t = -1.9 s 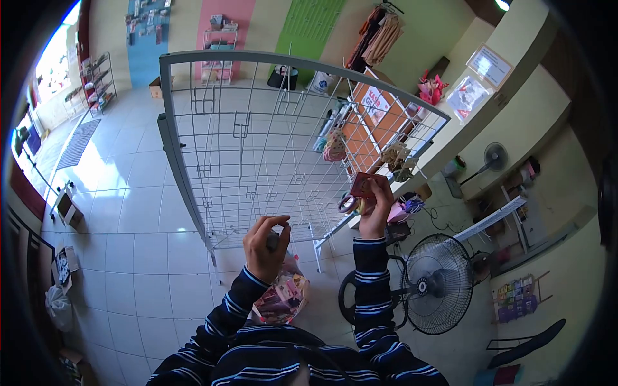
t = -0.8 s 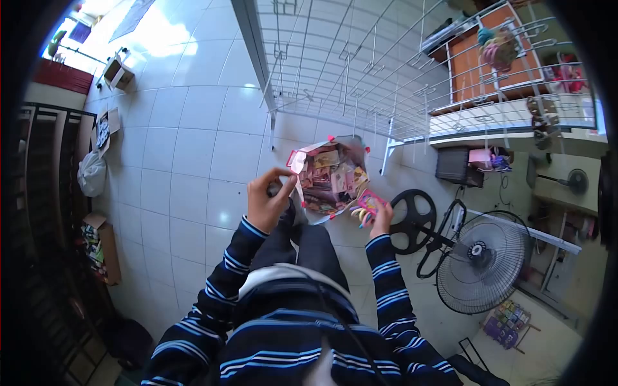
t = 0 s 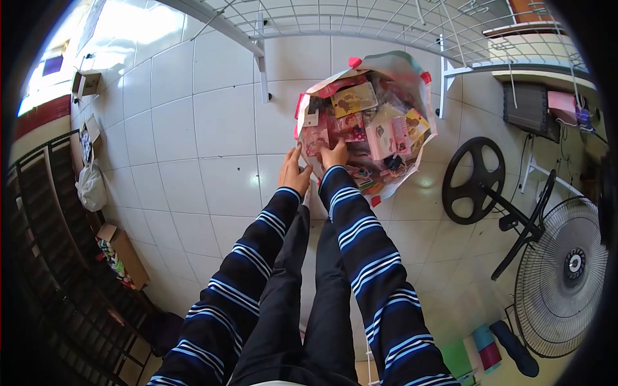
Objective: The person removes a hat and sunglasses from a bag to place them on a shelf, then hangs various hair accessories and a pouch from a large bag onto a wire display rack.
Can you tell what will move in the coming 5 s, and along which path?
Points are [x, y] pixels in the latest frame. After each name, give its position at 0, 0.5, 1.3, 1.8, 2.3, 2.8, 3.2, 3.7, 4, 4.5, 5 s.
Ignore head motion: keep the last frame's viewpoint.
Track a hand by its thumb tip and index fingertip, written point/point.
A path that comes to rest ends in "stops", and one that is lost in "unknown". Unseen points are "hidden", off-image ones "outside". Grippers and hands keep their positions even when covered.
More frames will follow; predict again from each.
card of black hair ties: [393, 162] [393, 162] [393, 162] [387, 176] [341, 209] [354, 279] outside hidden hidden hidden hidden
left hand: [309, 165]/[298, 144] [307, 175]/[302, 151] [304, 182]/[304, 158] [310, 183]/[308, 158] [341, 217]/[340, 206] [353, 312]/[358, 265] outside unknown
right hand: [324, 141]/[337, 137] [413, 139]/[418, 132] [395, 188]/[395, 171] [392, 172]/[396, 170] [350, 219]/[347, 205] [378, 262]/[374, 249] unknown

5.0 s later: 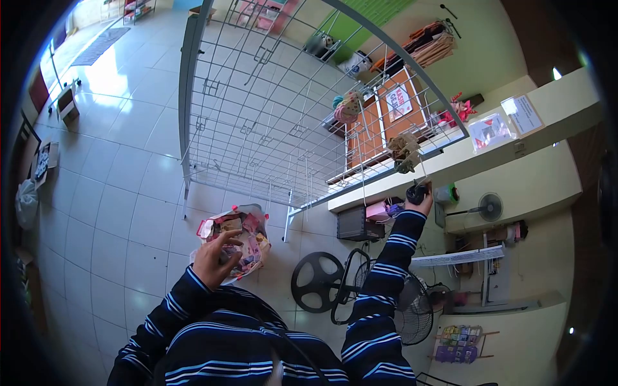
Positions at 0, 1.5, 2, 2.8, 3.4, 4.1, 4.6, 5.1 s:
card of black hair ties: [418, 191] [417, 191] [416, 187] [414, 173] hidden hidden hidden hidden
pale pink accessory package: [246, 246] [246, 246] [246, 246] [246, 246] [245, 245] [235, 254] stops
left hand: [240, 254]/[237, 233] [236, 260]/[234, 239] [237, 260]/[236, 239] [225, 281]/[225, 267] [212, 255]/[215, 244] [208, 253]/[206, 238] [210, 251]/[207, 237] [208, 254]/[204, 241]
right hand: [429, 185]/[427, 182] [430, 182]/[426, 181] [429, 177]/[426, 176] [348, 236]/[347, 236] [246, 249]/[251, 243] [241, 252]/[244, 247] [245, 254]/[245, 248] [253, 248]/[257, 240]

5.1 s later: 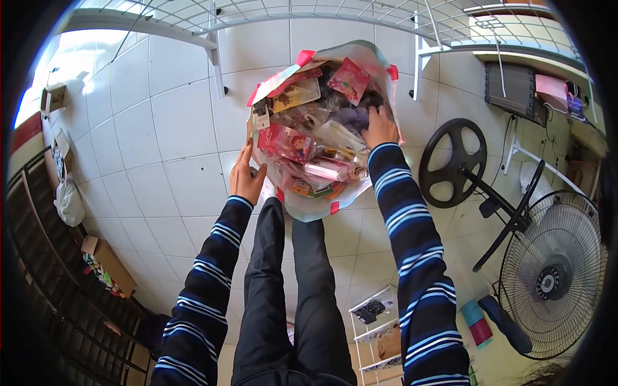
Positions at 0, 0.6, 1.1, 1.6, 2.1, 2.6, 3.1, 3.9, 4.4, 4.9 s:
large shopping bag with red handles: [322, 128] [325, 136] [327, 132] [325, 134] [326, 130] [330, 116] [331, 107] [333, 108] [334, 113] [334, 114]
packet of pearl hair ties: hidden hidden hidden hidden hidden hidden hidden [314, 144] [327, 154] [383, 134]
clear packet with black accessory: hidden hidden [287, 119] [319, 149] [357, 68] stops
left hand: [264, 167]/[250, 141] [267, 171]/[254, 146] [261, 145]/[250, 122] [250, 141]/[244, 115] [265, 177]/[239, 146] [260, 170]/[259, 173] [257, 162]/[259, 169] [270, 159]/[273, 166] [271, 163]/[274, 172] [271, 166]/[272, 175]
right hand: [364, 129]/[371, 111] [341, 154]/[358, 147] [296, 154]/[294, 143] [344, 167]/[343, 167] [297, 187]/[287, 179] [339, 138]/[319, 137] [383, 124]/[361, 107] [310, 161]/[309, 156] [340, 155]/[343, 150] [401, 144]/[402, 138]

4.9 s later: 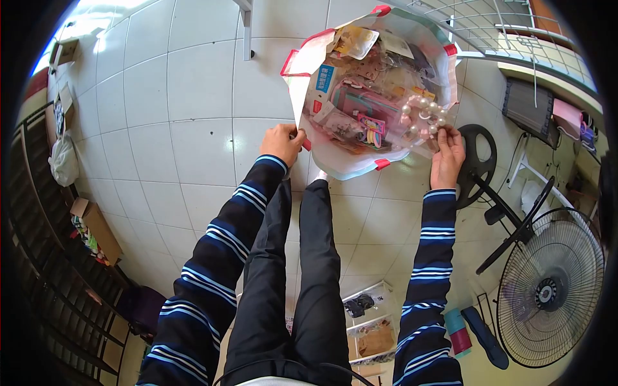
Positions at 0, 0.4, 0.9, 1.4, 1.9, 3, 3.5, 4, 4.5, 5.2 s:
pink card of colorful hair ties: [372, 130] [369, 130] [361, 121] [359, 166] [347, 138] hidden [291, 194] [302, 179] [322, 166] [246, 316]
clear accessory packet with white header: hidden hidden hidden hidden hidden [472, 350] [323, 194] [331, 181] [350, 170] [317, 306]
left hand: [302, 130]/[300, 140] [306, 141]/[298, 144] [312, 145]/[306, 147] [353, 167]/[344, 157] [341, 142]/[333, 139] [445, 311]/[433, 294] [294, 197]/[293, 197] [306, 185]/[304, 189] [327, 168]/[322, 172] [242, 325]/[246, 288]
right hand: [440, 130]/[440, 125] [374, 143]/[382, 135] [362, 123]/[380, 120] [387, 160]/[387, 147] [413, 135]/[423, 136] [532, 364]/[510, 362] [419, 149]/[427, 138] [412, 153]/[416, 145] [417, 137]/[420, 143] unknown

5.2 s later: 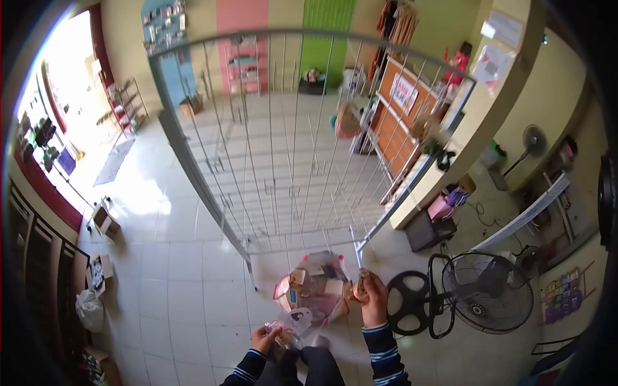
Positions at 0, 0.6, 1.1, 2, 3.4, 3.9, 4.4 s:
pink card of colorful hair ties: [278, 331] [235, 340] [234, 338] hidden hidden hidden hidden
clear accessory packet with white header: [295, 324] [245, 329] [246, 327] [325, 316] hidden hidden hidden
card of tan hair ties: [362, 286] [375, 163] [345, 121] [351, 123] stops
yellow hair clip packet: [296, 277] [296, 277] [296, 277] [296, 277] [304, 311] [308, 303] [311, 309]
left hand: [277, 327]/[277, 328] [233, 336]/[235, 335] [232, 334]/[234, 335] [311, 313]/[309, 319] [301, 307]/[301, 308] [288, 300]/[285, 294] [280, 301]/[277, 287]
right hand: [369, 276]/[361, 272] [384, 150]/[388, 144] [357, 118]/[362, 114] [321, 318]/[321, 314] [313, 319]/[313, 314] [318, 311]/[317, 303] [315, 298]/[315, 294]

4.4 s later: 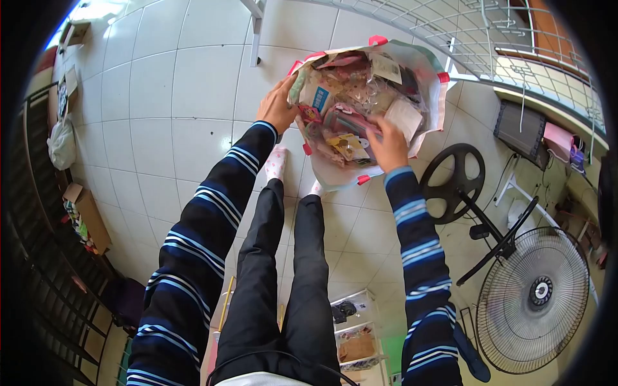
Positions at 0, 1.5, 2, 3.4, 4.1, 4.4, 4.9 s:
card of dark brown hair ties: hidden outside hidden hidden outside [397, 243] hidden
left hand: [293, 105]/[295, 74] outside unknown
right hand: [369, 129]/[371, 120] outside unknown

